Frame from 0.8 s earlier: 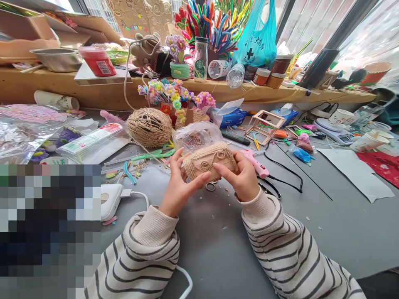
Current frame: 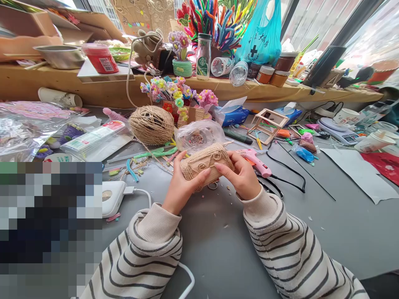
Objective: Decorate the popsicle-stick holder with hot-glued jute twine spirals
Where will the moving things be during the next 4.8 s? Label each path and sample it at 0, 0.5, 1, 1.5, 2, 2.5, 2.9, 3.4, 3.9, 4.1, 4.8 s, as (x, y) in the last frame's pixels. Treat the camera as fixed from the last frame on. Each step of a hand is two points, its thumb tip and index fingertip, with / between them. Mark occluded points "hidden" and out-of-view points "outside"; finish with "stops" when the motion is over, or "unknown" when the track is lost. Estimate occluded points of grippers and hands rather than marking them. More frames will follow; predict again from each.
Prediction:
twine-decorated popsicle-stick holder: (207, 164) (208, 163) (213, 160) (223, 155) (219, 157) (214, 160) (209, 167) (209, 172) (207, 174) (207, 173) (201, 165)
pink hot glue gun: (257, 163) (257, 163) (257, 163) (257, 163) (257, 163) (257, 163) (257, 163) (257, 163) (257, 163) (257, 163) (249, 156)
short jute twine strand: (209, 165) (211, 165) (213, 165) (213, 168) (211, 168) (209, 163) (203, 159) (203, 164) (204, 165) (205, 164) (199, 158)
left hand: (208, 170)/(188, 152) (208, 170)/(189, 153) (208, 172)/(190, 151) (205, 174)/(205, 181) (205, 170)/(201, 176) (203, 171)/(204, 172) (193, 160)/(193, 162) (196, 160)/(196, 157) (199, 164)/(199, 161) (197, 163)/(194, 159) (191, 158)/(184, 156)
right hand: (218, 165)/(216, 158) (218, 163)/(216, 155) (224, 159)/(222, 150) (231, 152)/(231, 147) (228, 154)/(228, 150) (222, 158)/(223, 153) (217, 163)/(215, 158) (217, 165)/(214, 160) (216, 166)/(212, 161) (232, 153)/(229, 152) (247, 161)/(251, 165)

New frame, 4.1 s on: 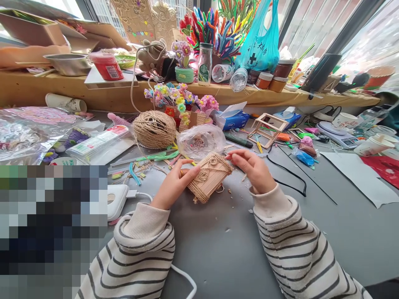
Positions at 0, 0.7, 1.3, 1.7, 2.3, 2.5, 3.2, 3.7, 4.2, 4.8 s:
twine-decorated popsicle-stick holder: (209, 177) (203, 168) stops
pink hot glue gun: (254, 156) (250, 160) (253, 147) (244, 154) stops
short jute twine strand: (206, 168) (200, 162) stops
left hand: (199, 166)/(196, 163) (193, 162)/(186, 160) (193, 162)/(187, 161) (193, 161)/(188, 161) stops
right hand: (233, 157)/(230, 156) (247, 164)/(252, 168) (247, 158)/(259, 150) (240, 162)/(249, 155) (238, 162)/(246, 154) (239, 162)/(246, 155) (242, 162)/(247, 153) stops

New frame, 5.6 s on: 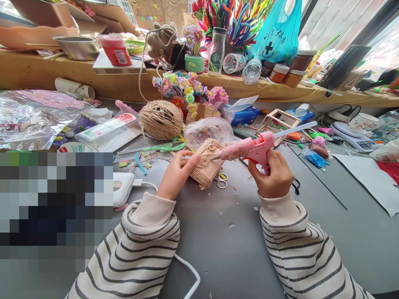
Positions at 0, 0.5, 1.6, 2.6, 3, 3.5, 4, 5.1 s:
twine-decorated popsicle-stick holder: (208, 163) (207, 163) (207, 162) (207, 163) (207, 163) (207, 163) (208, 163) (212, 170)
pink hot glue gun: (252, 149) (253, 150) (255, 152) (249, 157) (245, 162) (280, 137) (269, 146) (270, 157)
left hand: (200, 154)/(195, 156) (200, 154)/(195, 156) (199, 154)/(195, 156) (200, 156)/(195, 156) (200, 156)/(196, 156) (198, 156)/(195, 156) (198, 155)/(194, 156) (203, 163)/(201, 157)
right hand: (252, 157)/(258, 151) (253, 158)/(259, 151) (255, 160)/(264, 145) (249, 159)/(259, 150) (250, 156)/(253, 147) (271, 142)/(286, 134) (266, 153)/(272, 153) (231, 159)/(223, 166)

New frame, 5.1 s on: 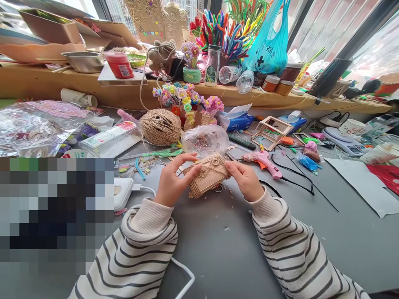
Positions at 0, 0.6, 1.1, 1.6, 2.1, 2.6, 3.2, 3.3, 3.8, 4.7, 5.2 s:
short jute twine strand: (203, 164) (204, 165) (205, 167) (209, 172) stops
left hand: (200, 168)/(198, 162) (198, 165)/(194, 165) (198, 168)/(194, 170) (204, 181)/(198, 186) (201, 175)/(198, 175) (200, 174)/(196, 178) (199, 175)/(195, 181) (199, 176)/(195, 181) (200, 176)/(196, 181) (202, 177)/(197, 182) (199, 174)/(195, 169)
right hand: (226, 164)/(219, 171) (230, 165)/(222, 167) (229, 165)/(221, 166) (228, 165)/(222, 169) (227, 166)/(222, 167) (219, 170)/(214, 164) (217, 171)/(213, 164) stops

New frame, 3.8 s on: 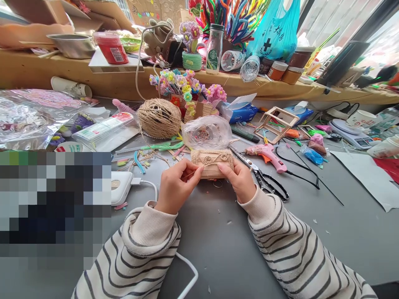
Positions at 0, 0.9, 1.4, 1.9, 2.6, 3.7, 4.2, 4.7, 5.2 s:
left hand: (201, 169)/(198, 175) (203, 171)/(199, 175) (200, 168)/(196, 163) (207, 170)/(191, 148) (207, 168)/(191, 149) (208, 169)/(192, 152) stops
right hand: (218, 164)/(215, 158) (218, 165)/(215, 158) (218, 165)/(215, 157) (218, 165)/(214, 157) (217, 166)/(215, 157) (218, 166)/(215, 158) (227, 159)/(217, 156) (221, 162)/(216, 157) (217, 163)/(216, 155)

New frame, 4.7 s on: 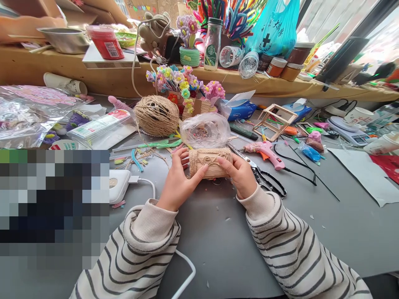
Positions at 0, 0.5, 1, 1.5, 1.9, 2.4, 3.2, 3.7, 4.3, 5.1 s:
twine-decorated popsicle-stick holder: (211, 163) (211, 164) (211, 164) (217, 164) (217, 164) (187, 135) (188, 139) (183, 144) (185, 145) (186, 148)
short jute twine strand: (210, 164) (211, 164) (210, 164) (209, 176) (209, 180) (198, 158) (202, 153) (197, 158) (197, 162) (200, 160)
left hand: (206, 168)/(190, 149) (207, 168)/(192, 150) (206, 167)/(191, 149) (197, 159)/(189, 149) (201, 163)/(190, 149) (175, 151)/(178, 136) (193, 161)/(196, 144) (196, 159)/(196, 140) (202, 165)/(192, 142) (197, 157)/(192, 141)
right hand: (219, 160)/(215, 155) (216, 160)/(214, 153) (215, 160)/(214, 153) (223, 160)/(220, 151) (228, 155)/(224, 151) (209, 162)/(210, 160) (214, 160)/(210, 156) (211, 165)/(206, 162) (210, 165)/(206, 162) (209, 164)/(208, 167)

